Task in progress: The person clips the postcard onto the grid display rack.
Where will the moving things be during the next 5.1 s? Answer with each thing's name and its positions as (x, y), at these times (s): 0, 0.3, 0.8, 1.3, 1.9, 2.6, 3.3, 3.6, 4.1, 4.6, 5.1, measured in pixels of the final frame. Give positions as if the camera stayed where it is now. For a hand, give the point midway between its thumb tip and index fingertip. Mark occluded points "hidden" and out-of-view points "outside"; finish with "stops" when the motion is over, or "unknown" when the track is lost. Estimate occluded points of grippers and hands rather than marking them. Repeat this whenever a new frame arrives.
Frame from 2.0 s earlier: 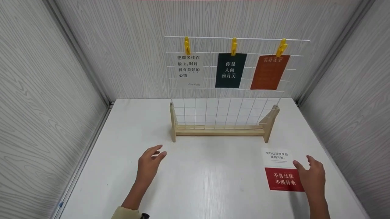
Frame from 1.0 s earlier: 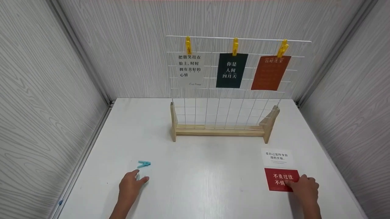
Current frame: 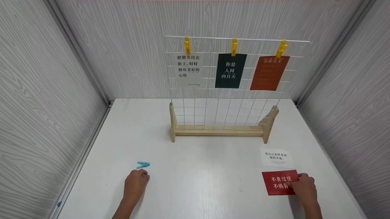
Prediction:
red postcard with white text: (282, 182) (280, 182) (277, 180) (271, 176) (261, 171) (248, 165) (235, 158) (231, 154) (224, 147) (215, 138) (208, 127)
teal clothespin: (144, 175) (145, 172) (151, 170) (154, 170) (158, 169) (162, 165) (166, 158) (170, 154) (175, 147) (180, 136) (185, 124)
left hand: (146, 173) (148, 168) (150, 165) (152, 164) (156, 163) (161, 157) (165, 149) (170, 148) (173, 140) (178, 129) (182, 118)
right hand: (291, 177) (290, 175) (289, 174) (285, 171) (275, 167) (260, 160) (248, 152) (243, 147) (236, 141) (227, 133) (220, 124)

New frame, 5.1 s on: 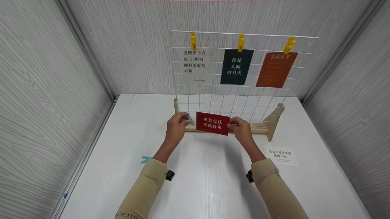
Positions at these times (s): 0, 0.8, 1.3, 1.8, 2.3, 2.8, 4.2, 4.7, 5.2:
red postcard with white text: (213, 123) (207, 116) (204, 113) stops
teal clothespin: (190, 120) (198, 107) (199, 102) stops
left hand: (187, 114) (194, 100) (196, 95) (197, 94) (198, 94) (198, 94) (199, 95) (197, 95) (193, 100)
right hand: (225, 121) (219, 111) (216, 108) (216, 107) (215, 108) (216, 108) (216, 108) (219, 110) (228, 115)

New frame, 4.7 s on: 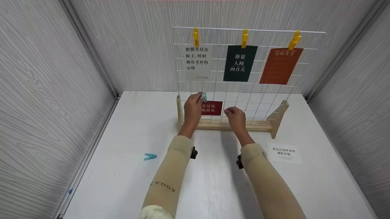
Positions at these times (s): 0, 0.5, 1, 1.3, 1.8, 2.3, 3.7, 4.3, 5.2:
left hand: (200, 92) (196, 97) (188, 108) (178, 116) (163, 130) (149, 142) (145, 155) (147, 156) (148, 148)
right hand: (222, 107) (231, 112) (250, 119) (266, 124) (284, 134) (289, 143) (287, 150) (290, 151) (293, 150)

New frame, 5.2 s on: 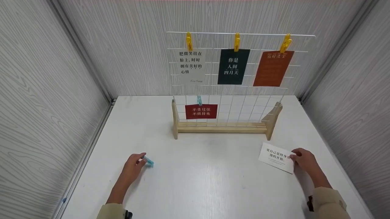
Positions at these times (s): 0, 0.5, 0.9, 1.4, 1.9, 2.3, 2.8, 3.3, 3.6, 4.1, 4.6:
white postcard with two lines of black text: (277, 158) (275, 154) (272, 151) (265, 149) (258, 142) (254, 138) (251, 135) (249, 131) (247, 129) (243, 123) (242, 118)
teal clothespin: (149, 162) (149, 159) (153, 157) (162, 153) (179, 146) (191, 138) (204, 131) (217, 122) (223, 115) (231, 110) (235, 106)
left hand: (143, 153) (147, 151) (151, 150) (160, 147) (177, 141) (190, 134) (202, 127) (215, 118) (221, 112) (229, 105) (233, 101)
right hand: (289, 151) (287, 145) (284, 142) (278, 140) (271, 133) (267, 129) (263, 124) (261, 120) (259, 118) (256, 113) (255, 108)

